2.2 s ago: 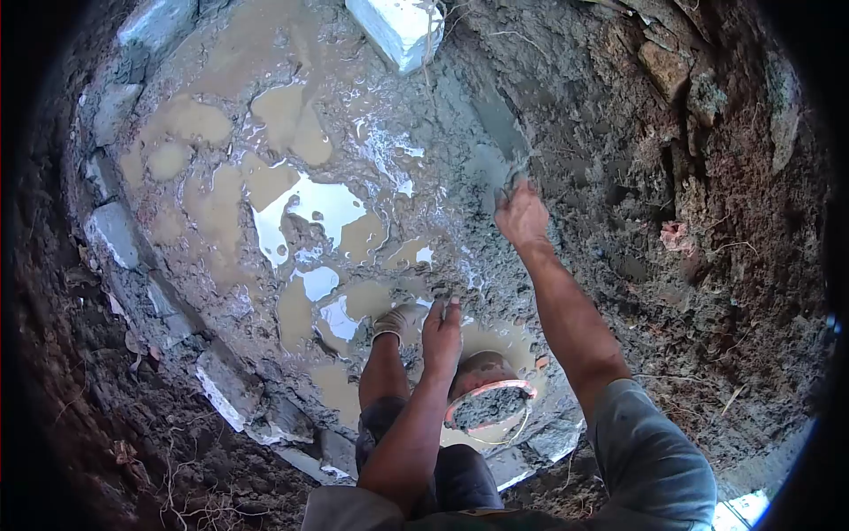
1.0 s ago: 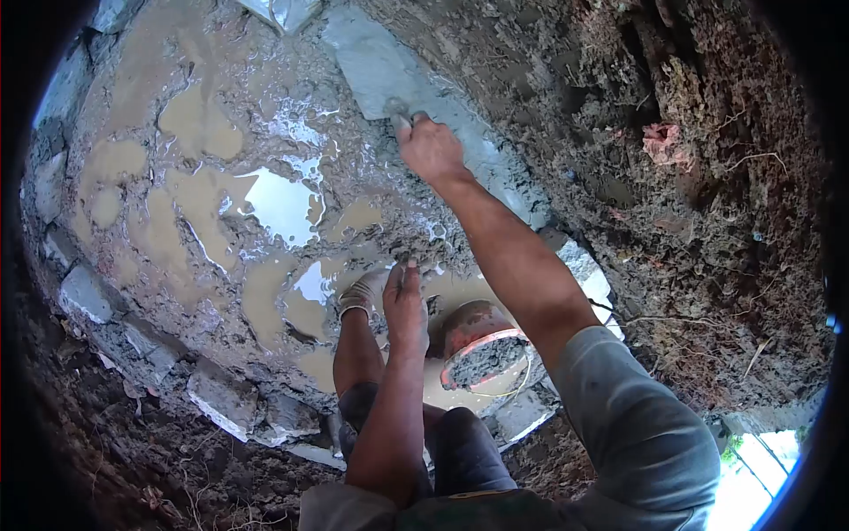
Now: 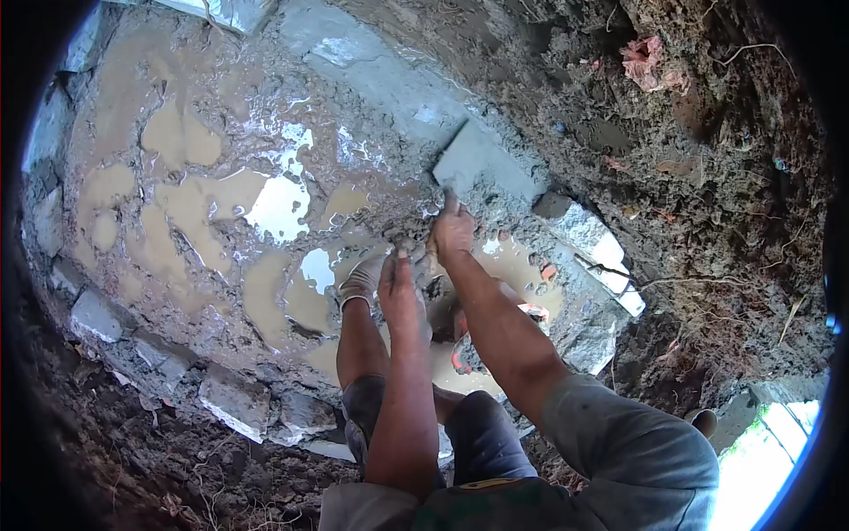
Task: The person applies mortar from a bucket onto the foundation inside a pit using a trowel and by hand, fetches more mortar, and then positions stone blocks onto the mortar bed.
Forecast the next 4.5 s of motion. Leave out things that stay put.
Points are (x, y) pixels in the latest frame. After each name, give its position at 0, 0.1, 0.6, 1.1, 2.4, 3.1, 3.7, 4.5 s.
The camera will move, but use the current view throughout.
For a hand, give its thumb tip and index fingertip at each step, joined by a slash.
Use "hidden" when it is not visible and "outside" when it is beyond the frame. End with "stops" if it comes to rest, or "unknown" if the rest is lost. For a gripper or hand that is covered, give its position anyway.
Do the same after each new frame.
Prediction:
steel trowel with wooden handle: (463, 163) (420, 132) (530, 245) (564, 389) hidden hidden hidden hidden
left hand: (399, 253)/(408, 247) (381, 253)/(391, 243) (394, 261)/(403, 249) (609, 374)/(593, 360) (617, 502)/(621, 492) outside outside outside
right hand: (453, 196)/(446, 208) (414, 176)/(414, 188) (522, 283)/(532, 285) (566, 405)/(578, 387) outside outside outside outside

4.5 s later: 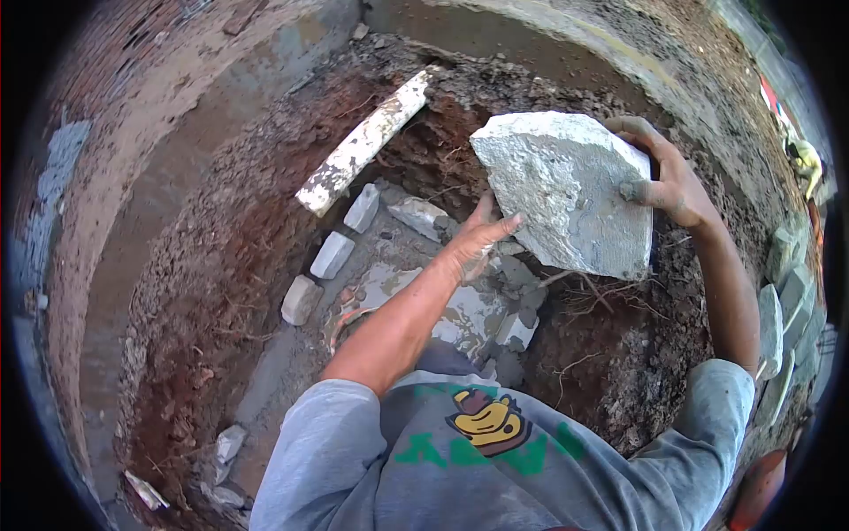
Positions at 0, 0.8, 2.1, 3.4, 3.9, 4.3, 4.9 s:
large rough pale stone block: (568, 192) (240, 395) (234, 423) stops
left hand: (522, 217)/(511, 189) (250, 409)/(263, 392) (231, 422)/(243, 424) (230, 423)/(238, 421) stops
right hand: (636, 198)/(614, 128) (233, 401)/(213, 376) (238, 420)/(227, 419) stops

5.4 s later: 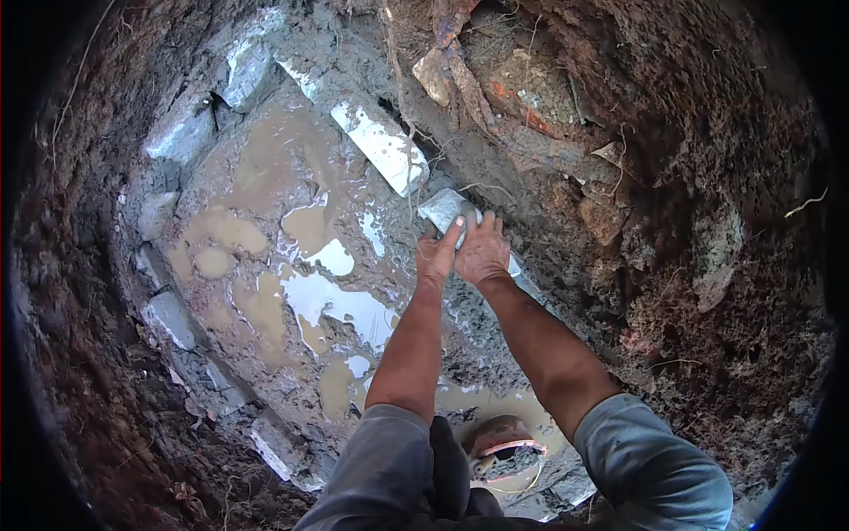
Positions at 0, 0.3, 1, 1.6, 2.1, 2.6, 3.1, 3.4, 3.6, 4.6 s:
large rough pale stone block: (458, 220) (467, 239) stops
left hand: (458, 220)/(447, 222) (442, 272)/(413, 265) outside outside outside outside outside outside outside (498, 464)/(491, 455)
right hand: (458, 243)/(469, 207) (484, 327)/(515, 272) outside unknown

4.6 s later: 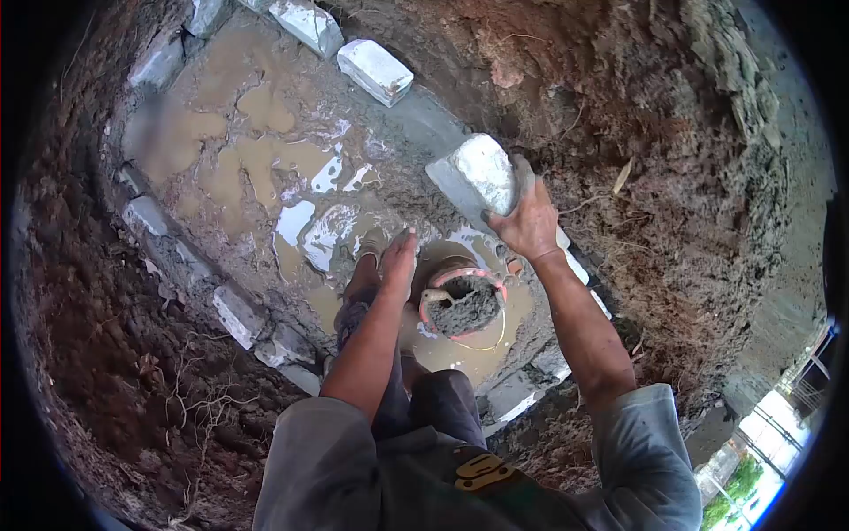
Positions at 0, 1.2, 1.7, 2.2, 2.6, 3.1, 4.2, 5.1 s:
squarish pale stone block: (476, 178) (427, 109) (430, 112) (428, 114) (440, 125) stops
left hand: (415, 230)/(416, 238) (432, 101)/(405, 110) (437, 107)/(406, 113) (434, 114)/(404, 114) (376, 173)/(364, 175) (604, 343)/(595, 329) (557, 500)/(561, 488) (563, 476)/(565, 466)
right hand: (496, 219)/(523, 164) (442, 138)/(438, 97) (444, 139)/(440, 98) (439, 138)/(441, 97) (488, 211)/(512, 193) (585, 472)/(585, 464) outside outside

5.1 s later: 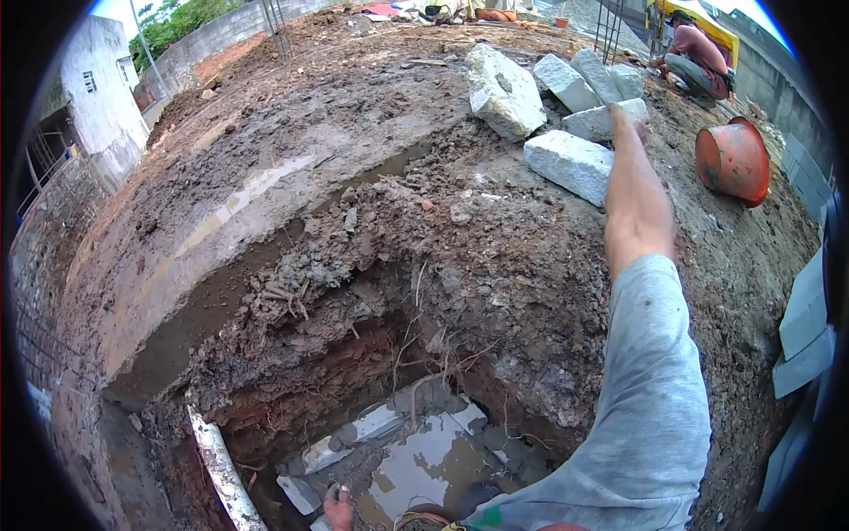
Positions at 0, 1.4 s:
tapered pale stone block: (604, 121) outside
left hand: (346, 493)/(341, 491) outside/(254, 496)
right hand: (609, 102)/(643, 124) (261, 502)/(209, 449)

